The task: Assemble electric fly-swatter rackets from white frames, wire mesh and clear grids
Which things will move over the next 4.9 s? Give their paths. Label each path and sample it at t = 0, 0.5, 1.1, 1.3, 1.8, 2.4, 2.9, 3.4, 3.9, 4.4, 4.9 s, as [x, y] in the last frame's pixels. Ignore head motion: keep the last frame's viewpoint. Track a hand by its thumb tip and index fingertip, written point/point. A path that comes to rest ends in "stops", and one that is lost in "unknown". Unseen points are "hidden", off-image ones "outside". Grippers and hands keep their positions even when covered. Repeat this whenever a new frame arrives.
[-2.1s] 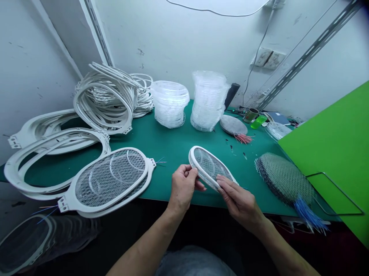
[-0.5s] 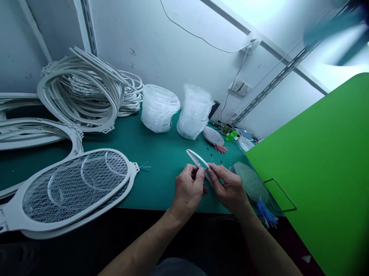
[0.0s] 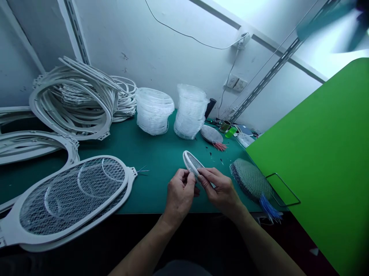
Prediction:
white racket frame with wire mesh and leads: [197, 168] [195, 171] [194, 174] [194, 175] [194, 177] [194, 179] [202, 196] [198, 223] [198, 215] [198, 222] [200, 212]
white racket cover frame with grid: [198, 166] [196, 169] [195, 172] [194, 174] [195, 175] [195, 177] [202, 196] [198, 224] [198, 215] [198, 223] [200, 212]
left hand: [195, 171]/[195, 175] [191, 174]/[188, 177] [186, 179]/[183, 181] [184, 181]/[181, 184] [182, 182]/[180, 184] [180, 179]/[182, 181] [192, 176]/[184, 189] [198, 204]/[199, 208] [199, 200]/[202, 200] [199, 204]/[197, 213] [191, 196]/[188, 207]
right hand: [200, 179]/[193, 170] [194, 180]/[188, 175] [187, 183]/[181, 180] [186, 186]/[179, 184] [184, 186]/[179, 187] [182, 190]/[176, 185] [199, 170]/[194, 168] [204, 203]/[199, 209] [208, 199]/[200, 201] [206, 201]/[199, 204] [213, 185]/[203, 185]

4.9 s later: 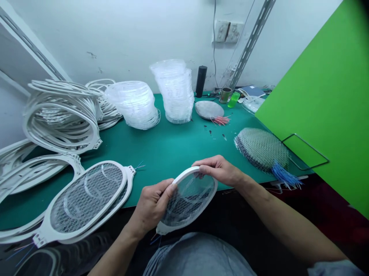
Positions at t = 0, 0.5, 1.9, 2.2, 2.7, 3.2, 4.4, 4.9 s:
white racket frame with wire mesh and leads: [187, 199] [191, 162] [197, 161] [187, 155] [178, 147] [175, 154] [181, 163] [181, 168]
white racket cover frame with grid: [187, 199] [191, 162] [198, 161] [187, 153] [179, 146] [176, 153] [181, 162] [181, 167]
left hand: [174, 187]/[177, 196] [173, 169]/[179, 174] [195, 188]/[192, 202] [180, 169]/[184, 174] [166, 162]/[169, 161] unknown
right hand: [198, 170]/[191, 171] [197, 136]/[198, 141] [179, 124]/[190, 127] [183, 125]/[187, 131] [194, 138]/[199, 149] [194, 137]/[199, 148] [201, 148]/[198, 146] [191, 148]/[187, 145]

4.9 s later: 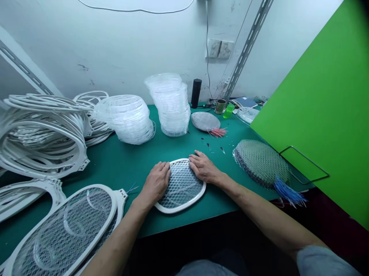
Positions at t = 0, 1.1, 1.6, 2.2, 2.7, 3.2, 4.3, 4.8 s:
white racket frame with wire mesh and leads: [179, 185] [179, 185] [179, 185] [179, 185] [179, 185] [179, 185] [179, 185] [182, 202]
white racket cover frame with grid: [179, 184] [179, 184] [179, 184] [179, 184] [179, 184] [179, 184] [179, 184] [182, 201]
small green plastic bottle: [228, 111] [228, 111] [203, 123] [182, 158] [185, 152] [212, 158] [192, 138] [228, 109]
left hand: [171, 170]/[172, 163] [166, 178]/[170, 165] [170, 175]/[169, 165] [171, 175]/[170, 165] [171, 174]/[172, 164] [171, 174]/[172, 164] [166, 173]/[167, 166] unknown
right hand: [190, 164]/[186, 161] [229, 94]/[230, 99] [202, 120]/[206, 102] [180, 153]/[176, 139] [186, 147]/[184, 134] [209, 165]/[207, 150] [190, 139]/[196, 119] [227, 106]/[235, 102]

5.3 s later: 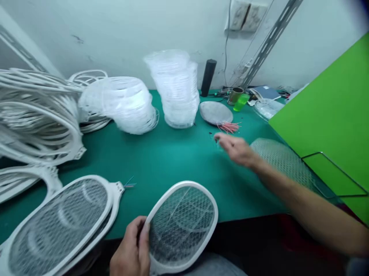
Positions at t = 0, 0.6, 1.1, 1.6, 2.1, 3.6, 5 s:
white racket frame with wire mesh and leads: [181, 227] outside outside outside [100, 233] [87, 231] [112, 241]
white racket cover frame with grid: [181, 226] outside outside outside [105, 226] [92, 224] [115, 234]
left hand: [147, 228]/[146, 221] outside outside outside [77, 242]/[94, 219] [77, 222]/[94, 203] [68, 230]/[69, 267]
right hand: [217, 140]/[213, 137] [172, 270]/[162, 264] outside [150, 253]/[145, 227] [143, 246]/[125, 227] [131, 238]/[117, 223] [163, 239]/[140, 250]

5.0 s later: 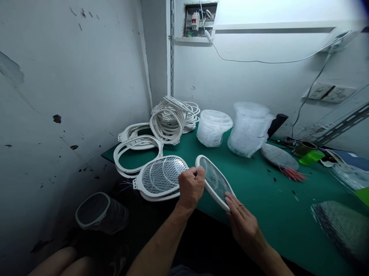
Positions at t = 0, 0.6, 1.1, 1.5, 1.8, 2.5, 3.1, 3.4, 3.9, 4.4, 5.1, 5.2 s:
white racket frame with wire mesh and leads: [215, 183] [219, 165] [230, 170] [237, 164] [233, 164] [227, 166] [222, 170] [221, 174] [229, 178] [218, 178] [231, 186] [230, 187]
white racket cover frame with grid: [216, 182] [216, 164] [226, 169] [233, 163] [230, 163] [226, 165] [228, 164] [225, 171] [247, 165] [270, 187] [273, 188] [273, 188]
left hand: [202, 165]/[197, 181] [221, 172]/[219, 173] [222, 166]/[222, 171] [246, 187]/[237, 171] [241, 190]/[237, 177] [232, 190]/[233, 189] [221, 178]/[219, 174] [217, 174]/[215, 174] [222, 179]/[221, 182] [209, 179]/[209, 178] [223, 187]/[217, 189] [221, 188]/[216, 191]
right hand: [229, 213]/[226, 200] [232, 193]/[228, 176] [243, 198]/[235, 187] [246, 192]/[238, 185] [244, 192]/[234, 190] [232, 194]/[222, 185] [243, 188]/[234, 177] [238, 199]/[232, 182] [265, 181]/[259, 180] [284, 195]/[287, 199] [251, 169]/[243, 174] [243, 167]/[238, 170]

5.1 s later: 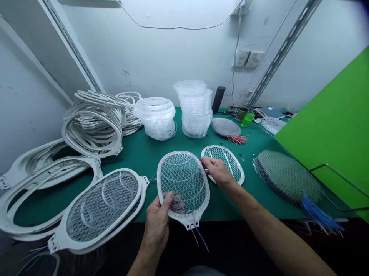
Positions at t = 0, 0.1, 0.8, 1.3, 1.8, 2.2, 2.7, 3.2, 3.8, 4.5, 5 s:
left hand: [175, 193]/[174, 194] [173, 196]/[172, 197] [162, 170]/[164, 176] [161, 168]/[158, 165] [170, 184]/[170, 176] [172, 178]/[169, 167] [177, 171]/[175, 161] [178, 171]/[174, 161] [179, 171]/[174, 160] [179, 171]/[174, 160] [193, 205]/[187, 188]
right hand: [199, 158]/[196, 165] [192, 158]/[190, 162] [188, 164]/[187, 164] [190, 161]/[188, 164] [190, 162]/[190, 163] [183, 167]/[181, 162] [182, 168]/[179, 160] [183, 169]/[180, 161] [194, 187]/[191, 174] [197, 189]/[194, 182] [198, 194]/[195, 181]

